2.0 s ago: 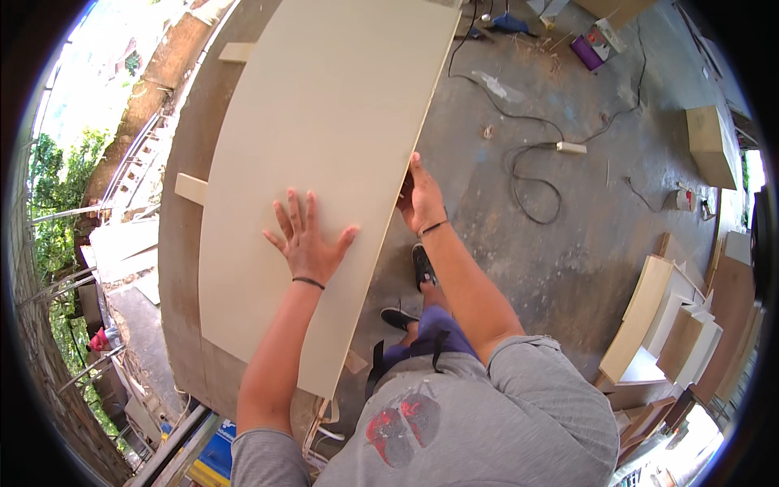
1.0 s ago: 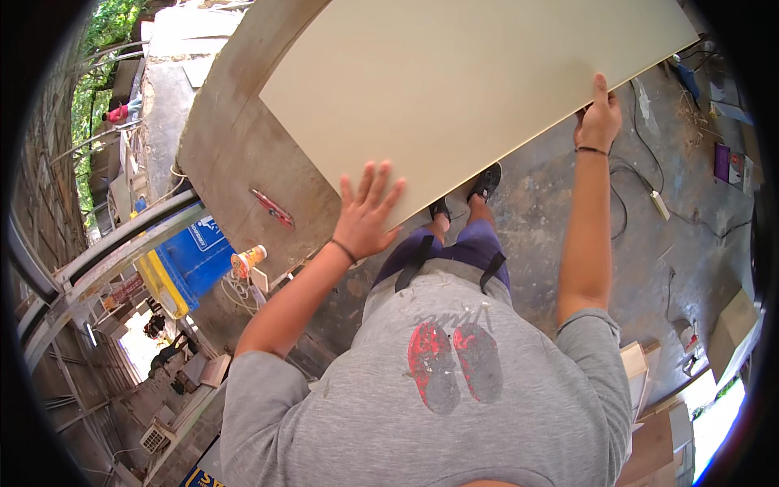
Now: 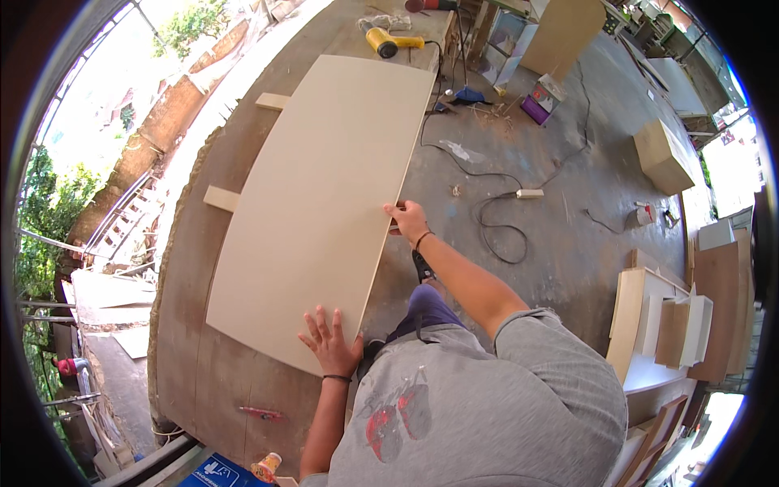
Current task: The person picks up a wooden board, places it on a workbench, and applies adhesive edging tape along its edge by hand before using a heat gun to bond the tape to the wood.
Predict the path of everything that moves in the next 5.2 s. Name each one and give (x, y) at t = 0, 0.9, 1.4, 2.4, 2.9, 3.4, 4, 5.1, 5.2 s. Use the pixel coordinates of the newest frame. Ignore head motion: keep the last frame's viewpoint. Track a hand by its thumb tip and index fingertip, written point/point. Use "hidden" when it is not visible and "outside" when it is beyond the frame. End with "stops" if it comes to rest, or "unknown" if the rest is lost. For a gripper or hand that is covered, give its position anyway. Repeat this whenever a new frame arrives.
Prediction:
large cream wooden board: (323, 201) (323, 196) (327, 178) (354, 102) stops
yellow heat gun: (385, 43) (380, 50) (384, 37) (471, 50) (468, 49) (465, 53) (460, 43) stops
left hand: (358, 338)/(337, 312) (352, 358)/(350, 346) (349, 357)/(348, 345) (387, 201)/(368, 161) (395, 188)/(370, 164) (405, 180)/(382, 160) (402, 183)/(377, 162) (396, 216)/(360, 194) (395, 216)/(356, 193)
right hand: (386, 205)/(388, 208) (403, 59)/(394, 46) (398, 48)/(398, 40) (475, 110)/(471, 113) (478, 111)/(473, 116) (485, 118)/(479, 122) (483, 111)/(477, 117) (494, 132)/(485, 134) (493, 133)/(485, 135)

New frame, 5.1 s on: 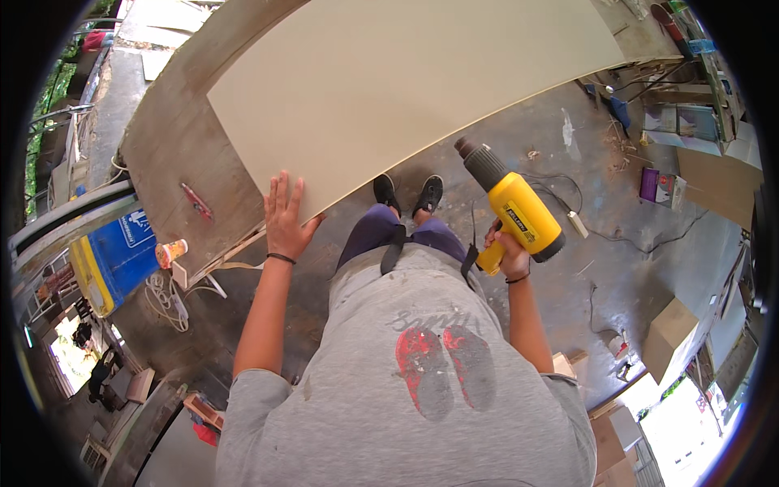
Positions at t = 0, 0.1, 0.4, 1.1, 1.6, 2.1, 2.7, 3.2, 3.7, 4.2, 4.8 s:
yellow heat gun: (519, 209) (514, 210) (506, 214) (489, 230) (498, 226) (486, 227) (468, 230) (488, 218) (513, 202) (558, 185) (600, 162)
left hand: (321, 216)/(301, 179) (320, 215)/(298, 176) (345, 205)/(330, 160) (412, 181)/(416, 129) (402, 157)/(396, 122) (390, 153)/(387, 122) (382, 149)/(379, 120) (399, 170)/(394, 130) (390, 177)/(387, 142) (389, 188)/(384, 152) (382, 195)/(375, 161)
right hand: (497, 236)/(495, 222) (494, 237)/(491, 223) (488, 239)/(487, 227) (478, 249)/(486, 228) (479, 250)/(482, 238) (470, 247)/(475, 235) (462, 248)/(464, 242) (467, 238)/(469, 229) (493, 221)/(491, 214) (539, 200)/(535, 192) (583, 170)/(578, 166)

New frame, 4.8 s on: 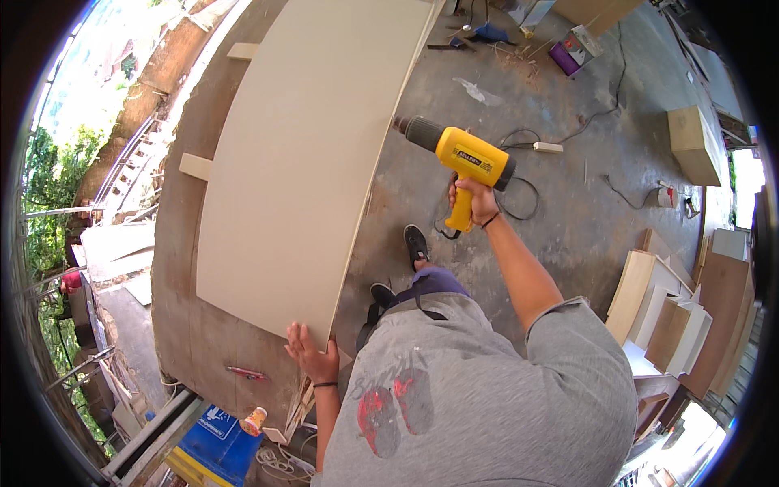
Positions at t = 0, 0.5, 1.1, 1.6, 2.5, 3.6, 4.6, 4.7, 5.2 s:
yellow heat gun: (467, 156) (479, 112) (493, 63) (496, 46) (496, 56) (477, 174) (425, 325) (417, 334) (410, 346)
left hand: (330, 340)/(304, 325) (329, 344)/(304, 330) (331, 346)/(297, 345) (330, 350)/(295, 345) (327, 358)/(293, 344) (331, 356)/(300, 345) (330, 357)/(302, 342) (330, 357)/(303, 342) (338, 364)/(302, 346)
right hand: (457, 183)/(453, 181) (468, 134)/(468, 136) (481, 77)/(477, 80) (483, 57)/(480, 60) (486, 72)/(483, 76) (472, 201)/(466, 201) (429, 352)/(426, 344) (424, 359)/(420, 351) (417, 368)/(409, 349)

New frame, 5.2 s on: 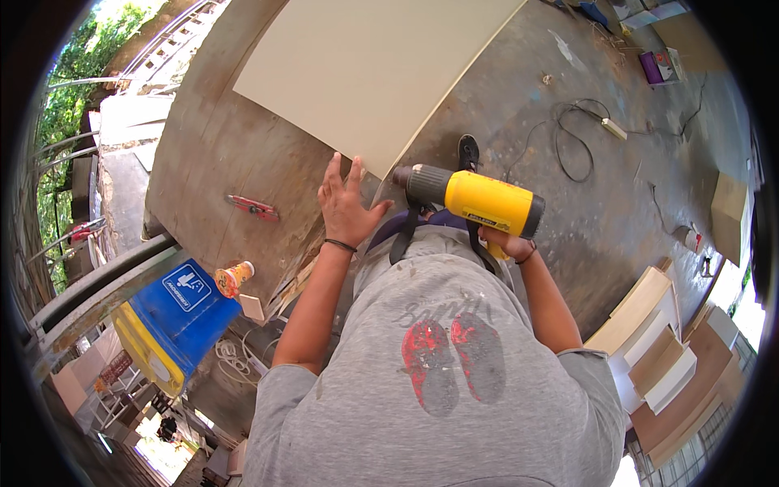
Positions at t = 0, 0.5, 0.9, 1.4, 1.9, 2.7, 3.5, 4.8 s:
yellow heat gun: (482, 201) (486, 197) (489, 197) (518, 179) (537, 134) (589, 68) (615, 20) (604, 47)
left hand: (386, 201)/(356, 157) (387, 202)/(360, 152) (384, 190)/(362, 145) (404, 154)/(387, 120) (412, 142)/(395, 115) (440, 109)/(426, 85) (443, 115)/(428, 92) (410, 152)/(408, 120)
right hand: (481, 233)/(480, 204) (480, 229)/(479, 203) (485, 228)/(485, 200) (507, 207)/(506, 198) (528, 161)/(523, 154) (577, 84)/(573, 82) (604, 28)/(599, 28) (597, 62)/(591, 62)

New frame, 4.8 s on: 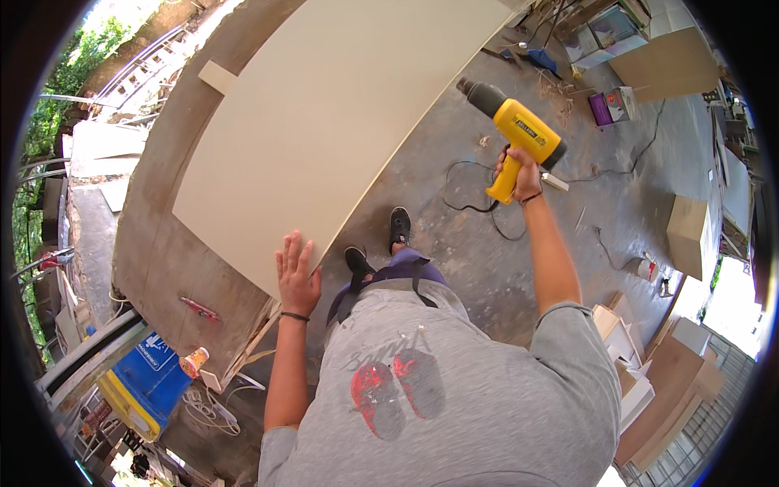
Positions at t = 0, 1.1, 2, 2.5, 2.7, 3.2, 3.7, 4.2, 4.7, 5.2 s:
yellow heat gun: (522, 131) (401, 290) (400, 293) (494, 183) (518, 137) (564, 61) outside outside stops
left hand: (316, 269)/(311, 242) (298, 310)/(284, 282) (301, 301)/(282, 275) (315, 283)/(285, 259) (321, 269)/(291, 240) (344, 239)/(309, 215) (347, 225)/(307, 214) (289, 261)/(274, 263) (241, 374)/(241, 383) (210, 378)/(211, 383)
right hand: (510, 151)/(505, 150) (408, 301)/(405, 290) (410, 298)/(409, 288) (479, 199)/(478, 193) (496, 165)/(495, 161) (538, 97)/(536, 94) (510, 3)/outside outside (544, 53)/(559, 51) (476, 265)/(485, 255)

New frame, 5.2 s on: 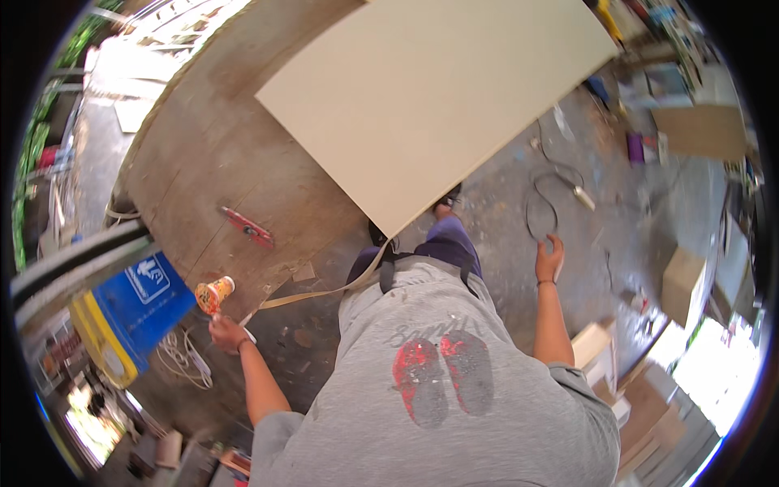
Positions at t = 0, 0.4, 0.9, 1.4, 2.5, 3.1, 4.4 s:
small wooden block: (219, 319) (368, 289) (434, 253) (393, 240) (449, 197) (428, 218) (474, 184)
left hand: (218, 313)/(215, 321) (352, 278)/(365, 262) (422, 130)/(417, 92) (432, 136)/(421, 87) unknown
right hand: (542, 242)/(549, 236) (424, 294)/(439, 262) (414, 256)/(425, 240) (379, 249)/(386, 240) (437, 200)/(438, 197) (411, 219)/(418, 216) (449, 186)/(451, 185)

